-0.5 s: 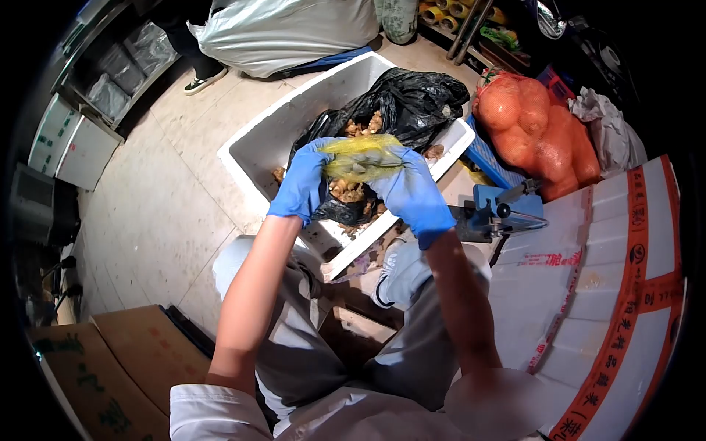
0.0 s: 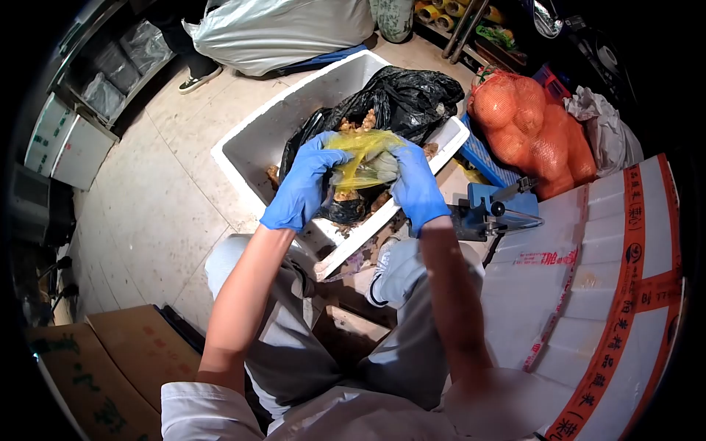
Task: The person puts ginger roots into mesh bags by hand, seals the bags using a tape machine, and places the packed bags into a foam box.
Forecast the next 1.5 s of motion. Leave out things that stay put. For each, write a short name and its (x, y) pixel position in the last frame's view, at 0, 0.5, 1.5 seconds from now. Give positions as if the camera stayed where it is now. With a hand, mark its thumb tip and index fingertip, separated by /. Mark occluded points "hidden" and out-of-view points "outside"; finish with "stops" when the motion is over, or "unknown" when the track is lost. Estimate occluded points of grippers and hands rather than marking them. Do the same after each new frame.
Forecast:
left hand: (345, 152)/(348, 145) (330, 147)/(343, 137) (350, 148)/(352, 134)
right hand: (383, 147)/(371, 145) (360, 169)/(366, 160) (377, 150)/(367, 136)

